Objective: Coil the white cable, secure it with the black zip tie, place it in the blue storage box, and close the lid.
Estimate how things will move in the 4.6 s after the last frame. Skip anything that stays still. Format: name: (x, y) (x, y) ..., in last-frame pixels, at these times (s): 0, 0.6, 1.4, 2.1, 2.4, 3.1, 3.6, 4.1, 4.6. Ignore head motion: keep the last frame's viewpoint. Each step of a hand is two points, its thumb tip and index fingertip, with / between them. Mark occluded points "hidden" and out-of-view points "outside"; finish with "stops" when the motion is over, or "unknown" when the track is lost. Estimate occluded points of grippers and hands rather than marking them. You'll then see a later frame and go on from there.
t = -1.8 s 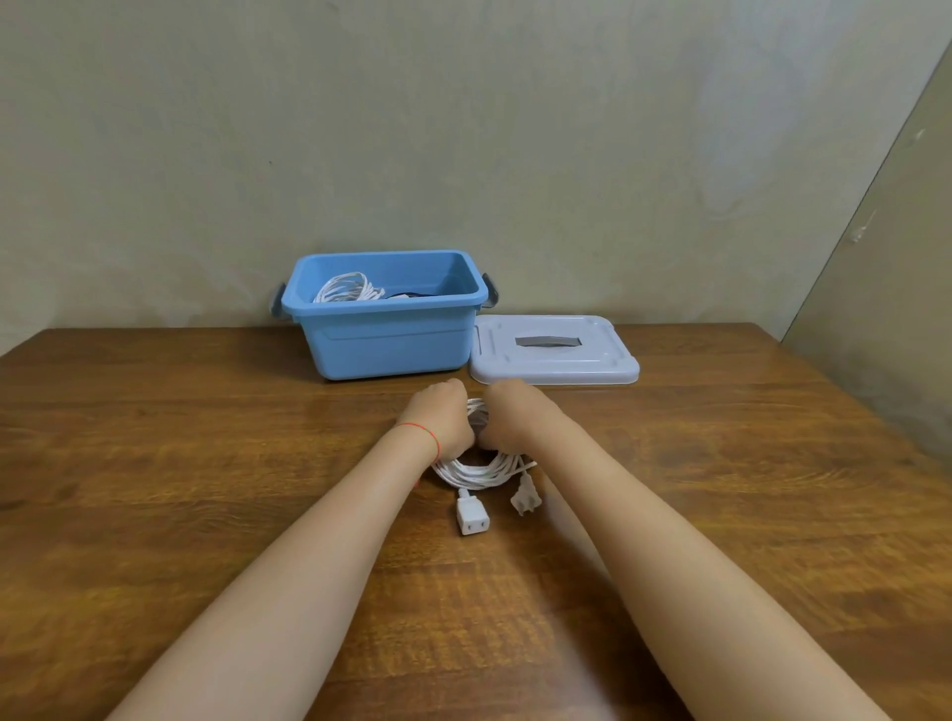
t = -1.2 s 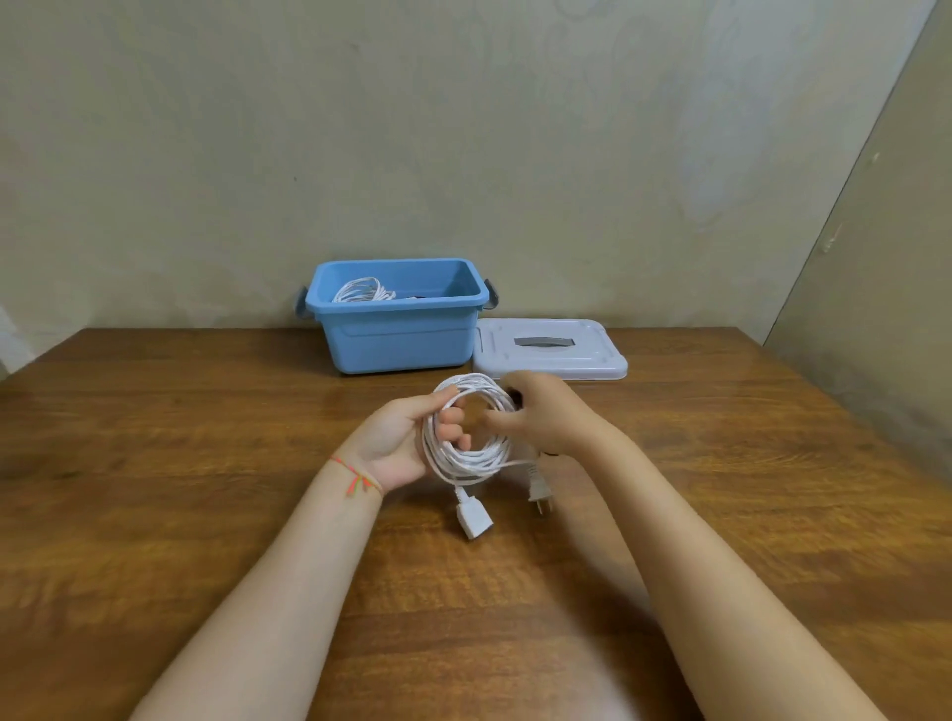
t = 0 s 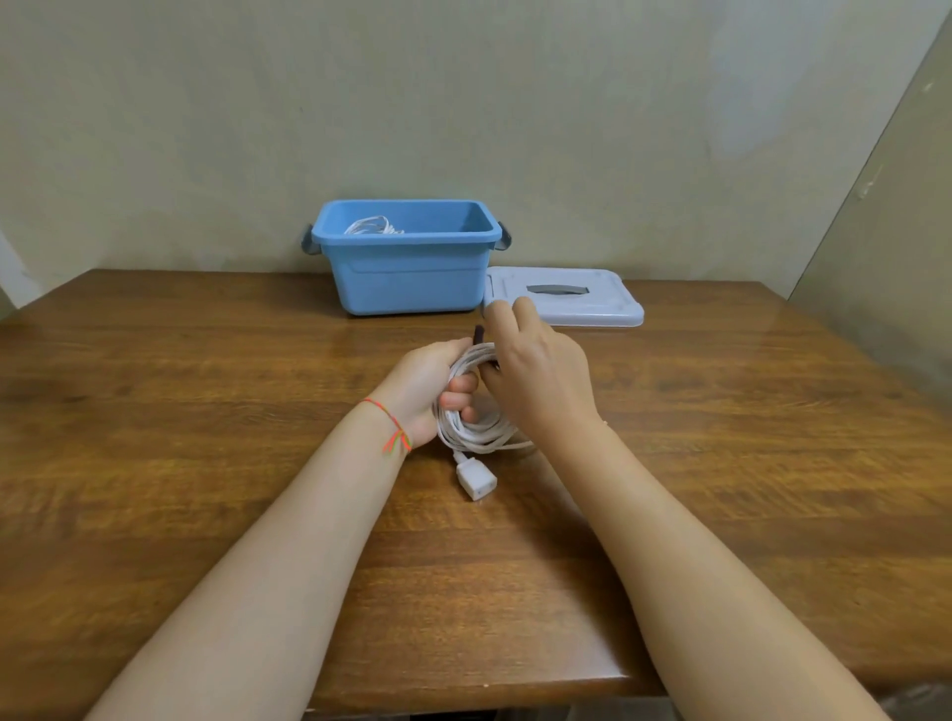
coiled white cable: (476, 403) (476, 407) (483, 426) (480, 417) (474, 416) (482, 416) (486, 408) (484, 412) (484, 418)
black cable tie strap: (479, 337) (508, 363) (506, 368) (497, 343) (486, 337) (501, 337) (500, 353) (495, 380) (493, 378)
left hand: (473, 341)/(480, 363) (487, 353)/(499, 346) (497, 369)/(506, 373) (483, 351)/(487, 362) (476, 356)/(477, 364) (484, 357)/(488, 362) (502, 367)/(487, 345) (501, 371)/(492, 355) (491, 367)/(500, 363)
right hand: (506, 361)/(504, 338) (487, 353)/(517, 332) (536, 343)/(531, 331) (495, 347)/(492, 348) (488, 353)/(480, 344) (493, 348)/(501, 349) (498, 344)/(504, 337) (499, 347)/(482, 373) (490, 349)/(473, 375)

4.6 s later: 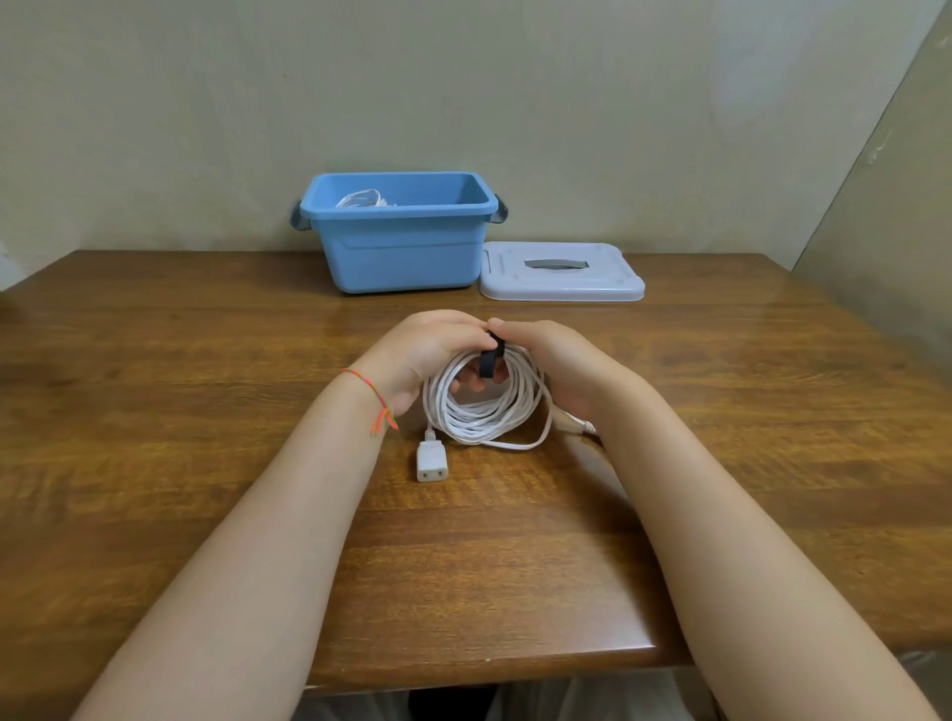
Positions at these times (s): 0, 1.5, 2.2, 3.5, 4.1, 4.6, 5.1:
coiled white cable: (482, 395) (485, 395) (470, 324) (414, 145) (438, 204) (422, 201) (422, 201)
black cable tie strap: (491, 354) (495, 337) (477, 281) (448, 139) hidden hidden hidden
white box lid with gray handle: (561, 269) (561, 269) (561, 269) (561, 269) (561, 269) (558, 267) (581, 315)
left hand: (488, 343)/(498, 339) (501, 342)/(494, 333) (475, 271)/(474, 264) (394, 152)/(387, 164) (432, 189)/(426, 195) (494, 187)/(498, 203) (532, 302)/(513, 278)
right hand: (487, 325)/(470, 351) (490, 318)/(501, 307) (482, 271)/(474, 294) (454, 145)/(444, 154) (468, 187)/(469, 188) (522, 275)/(539, 264) (559, 350)/(563, 287)

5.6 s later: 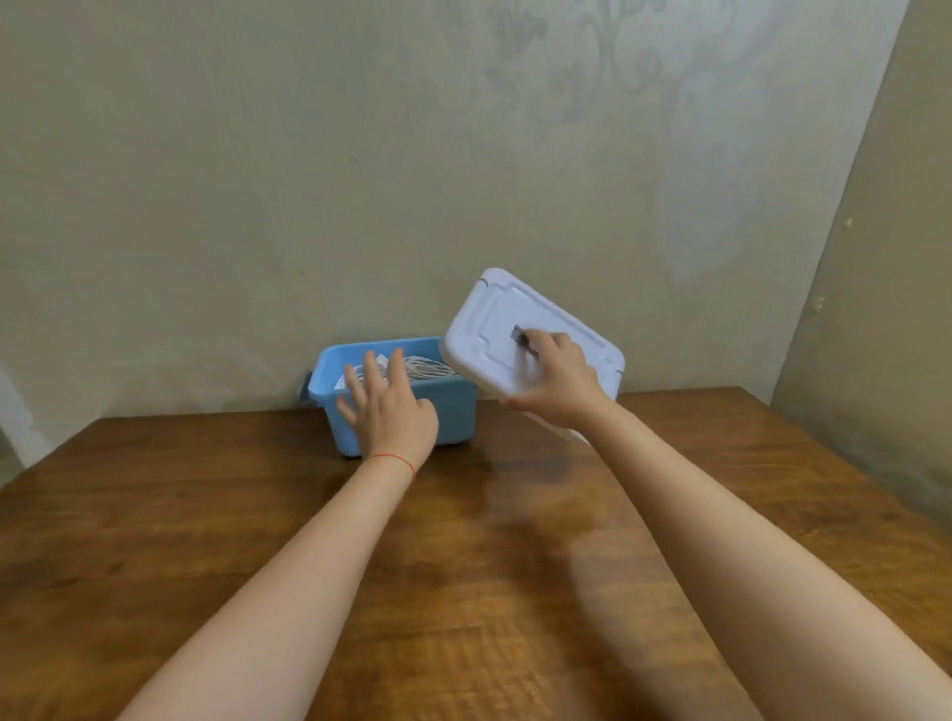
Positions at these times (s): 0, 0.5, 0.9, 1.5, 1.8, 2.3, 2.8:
white box lid with gray handle: (533, 348) (389, 358) (385, 360) (454, 368) (450, 367) (456, 366) (453, 358)
left hand: (410, 397)/(389, 351) (314, 358)/(292, 363) (329, 367)/(319, 358) (390, 377)/(371, 388) (386, 380)/(386, 374) (386, 376)/(393, 377) (386, 362)/(389, 368)
right hand: (499, 396)/(520, 334) (380, 396)/(383, 345) (365, 412)/(375, 353) (412, 418)/(433, 359) (474, 361)/(494, 360) (527, 366)/(540, 370) (540, 358)/(537, 365)

